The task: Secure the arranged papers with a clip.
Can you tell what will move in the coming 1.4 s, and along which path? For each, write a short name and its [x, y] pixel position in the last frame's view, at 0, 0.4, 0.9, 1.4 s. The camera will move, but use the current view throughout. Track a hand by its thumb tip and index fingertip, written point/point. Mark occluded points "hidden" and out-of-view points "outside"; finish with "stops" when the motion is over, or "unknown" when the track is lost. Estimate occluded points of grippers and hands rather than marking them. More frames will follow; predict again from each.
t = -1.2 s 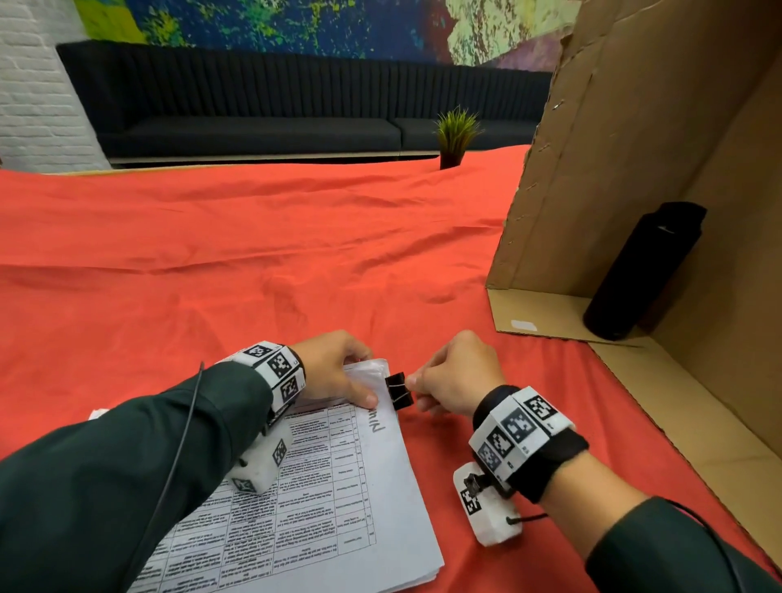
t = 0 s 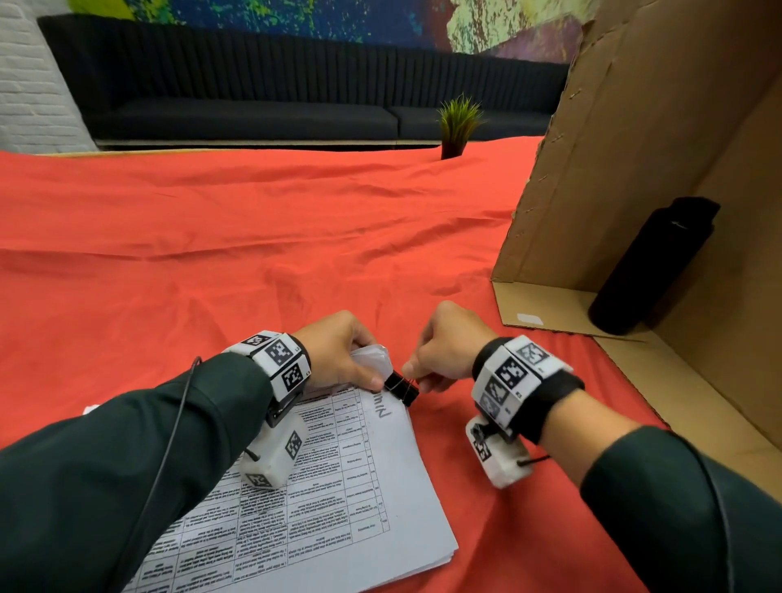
left hand: [381, 389]/[374, 376] [390, 374]/[382, 365] [392, 356]/[382, 365] [389, 355]/[377, 365]

